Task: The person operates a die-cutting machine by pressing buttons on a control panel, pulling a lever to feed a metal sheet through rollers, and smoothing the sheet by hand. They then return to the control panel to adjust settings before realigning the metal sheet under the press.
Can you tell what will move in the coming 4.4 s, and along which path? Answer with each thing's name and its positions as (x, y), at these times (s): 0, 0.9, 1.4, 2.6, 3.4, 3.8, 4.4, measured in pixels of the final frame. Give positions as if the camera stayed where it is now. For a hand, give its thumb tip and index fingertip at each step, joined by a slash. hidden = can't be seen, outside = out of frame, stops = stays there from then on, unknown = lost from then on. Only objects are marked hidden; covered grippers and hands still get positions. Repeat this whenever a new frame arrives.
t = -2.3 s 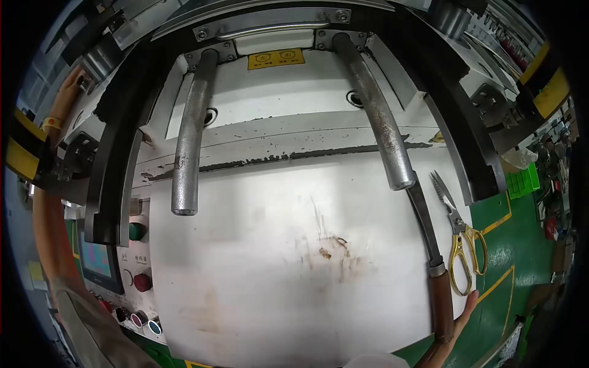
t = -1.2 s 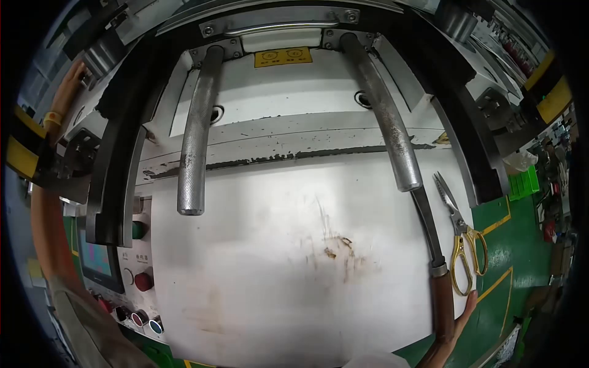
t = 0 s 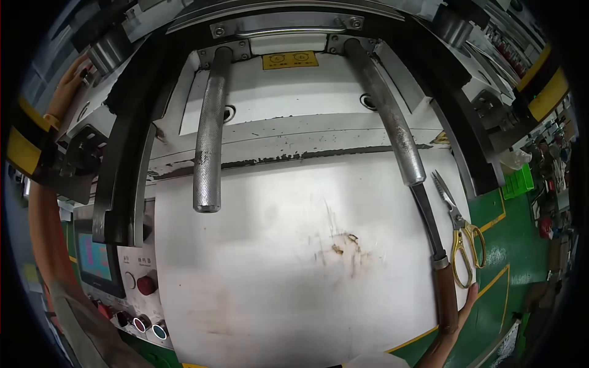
left hand: (80, 73)/(87, 55) (83, 73)/(89, 54) (82, 68)/(88, 53) (42, 84)/(41, 78) (542, 275)/(542, 269) (562, 143)/(560, 134) (531, 96)/(523, 83)
right hand: (473, 284)/(463, 275) (477, 284)/(464, 275) (477, 285)/(462, 278) (479, 297)/(479, 282) (502, 358)/(497, 360) (564, 244)/(560, 241) unknown

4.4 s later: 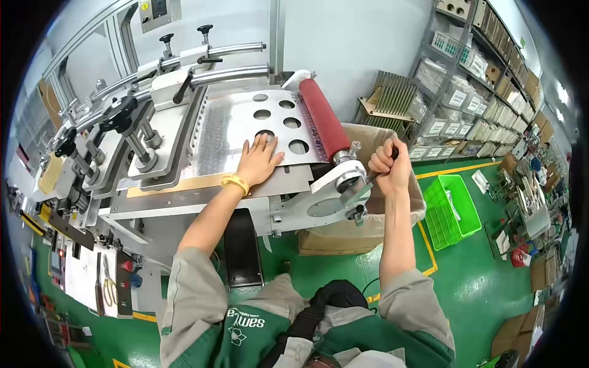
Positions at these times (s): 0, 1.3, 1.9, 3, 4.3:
metal lever with black grip: (372, 177) (311, 202) (324, 194) (326, 195) (377, 187)
silver sheet with round holes: (241, 129) (240, 136) (240, 144) (239, 134) (232, 143)
left hand: (281, 154)/(273, 138) (310, 156)/(308, 141) stops
right hand: (396, 136)/(391, 154) (294, 194)/(307, 197) (291, 193)/(306, 195) (292, 196)/(305, 198) (402, 178)/(399, 178)

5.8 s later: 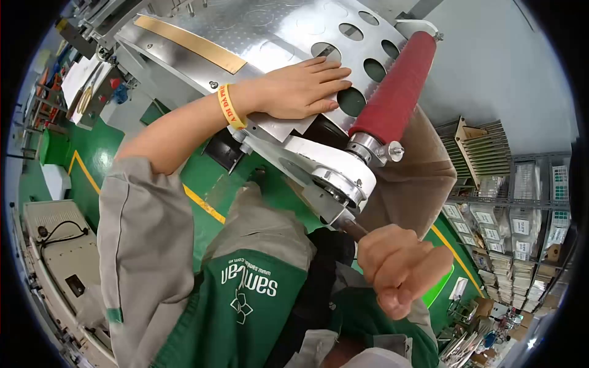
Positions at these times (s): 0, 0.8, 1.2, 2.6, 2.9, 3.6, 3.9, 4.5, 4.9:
metal lever with black grip: (360, 235) (367, 221) (368, 224) (368, 224) (368, 224) hidden hidden hidden hidden
silver sheet with round holes: (290, 37) (293, 29) (280, 27) outside outside outside outside hidden hidden
left hand: (335, 104)/(346, 80) (339, 106)/(355, 81) (336, 85)/(355, 63) (147, 69)/(154, 32) (149, 64)/(156, 32) (51, 123)/(47, 114) (44, 201)/(46, 198) (49, 148)/(52, 145) (48, 123)/(50, 121)
right hand: (373, 300)/(389, 298) (411, 233)/(433, 227) (345, 319)/(363, 305) (254, 26)/(250, 17) (255, 23)/(251, 16) (120, 140)/(129, 140) (88, 185)/(96, 183) (97, 151)/(105, 151) (87, 111)/(103, 116)

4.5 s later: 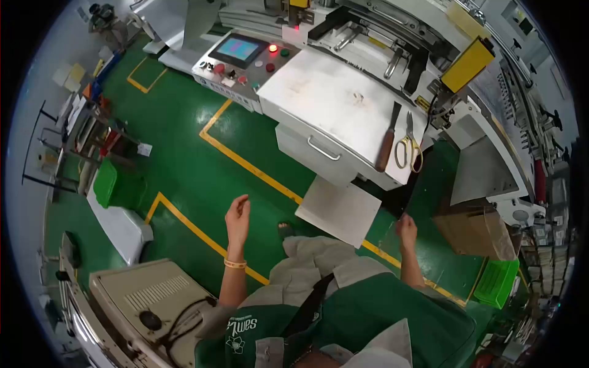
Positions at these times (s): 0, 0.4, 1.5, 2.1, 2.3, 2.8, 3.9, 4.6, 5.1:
left hand: (247, 206)/(246, 201) (212, 155)/(214, 152) (232, 73)/(230, 69) (232, 69)/(228, 68) (258, 71)/(256, 68) (286, 79)/(288, 70) (286, 84)/(288, 75) stops
right hand: (404, 216)/(400, 215) (429, 173)/(430, 179) (426, 168)/(418, 184) (420, 168)/(409, 187) (418, 164)/(406, 182) (415, 165)/(402, 173) (415, 166)/(409, 168) (415, 167)/(407, 171) (416, 167)/(406, 172)

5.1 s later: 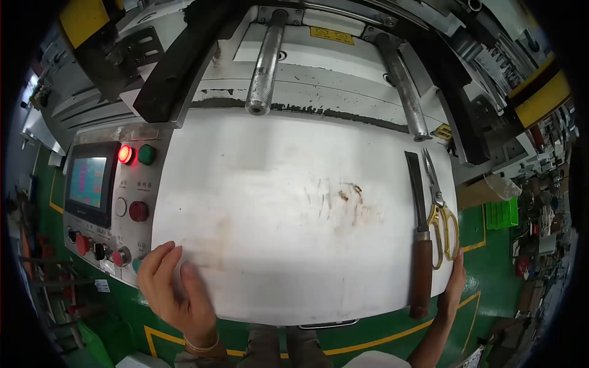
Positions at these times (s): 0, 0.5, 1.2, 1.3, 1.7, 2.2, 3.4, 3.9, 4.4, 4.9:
left hand: (178, 267)/(172, 248) (123, 291)/(119, 277) (83, 292)/(81, 281) (88, 288)/(86, 277) (100, 267)/(89, 255) (77, 264)/(64, 244) (134, 338)/(105, 293) (218, 285)/(194, 260) (220, 284)/(202, 262) (217, 291)/(193, 272)
right hand: (462, 249)/(442, 250) (463, 247)/(442, 251) (457, 226)/(437, 231) (456, 223)/(438, 228) (456, 226)/(440, 233) (457, 225)/(437, 228) (465, 245)/(440, 257) (458, 219)/(435, 215) (453, 219)/(431, 216) (461, 221)/(437, 217)

